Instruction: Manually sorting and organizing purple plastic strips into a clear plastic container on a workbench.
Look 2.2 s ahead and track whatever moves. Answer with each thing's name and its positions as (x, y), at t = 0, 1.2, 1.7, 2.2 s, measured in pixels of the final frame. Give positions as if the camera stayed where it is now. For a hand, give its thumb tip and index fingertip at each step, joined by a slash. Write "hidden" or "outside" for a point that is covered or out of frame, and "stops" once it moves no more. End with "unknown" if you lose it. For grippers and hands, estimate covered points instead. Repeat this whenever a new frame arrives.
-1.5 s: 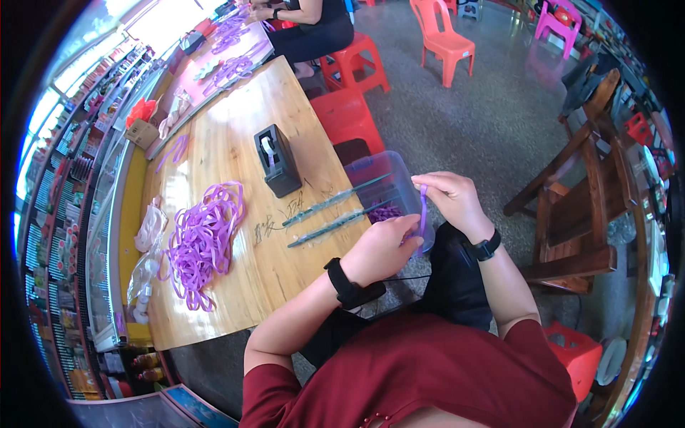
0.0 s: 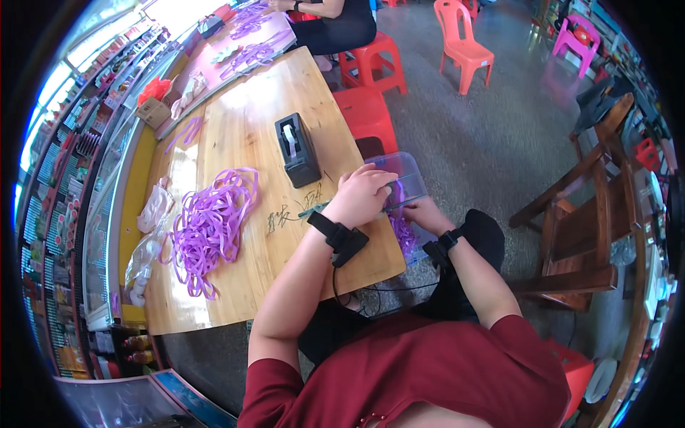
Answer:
purple plastic strip: (400, 195) (417, 245) (426, 267) (428, 248)
left hand: (384, 190)/(393, 177) (384, 188)/(392, 175) (420, 267)/(431, 255) (433, 282)/(440, 271)
right hand: (399, 210)/(395, 211) (431, 305)/(433, 310) (433, 329)/(439, 332) (447, 326)/(444, 331)

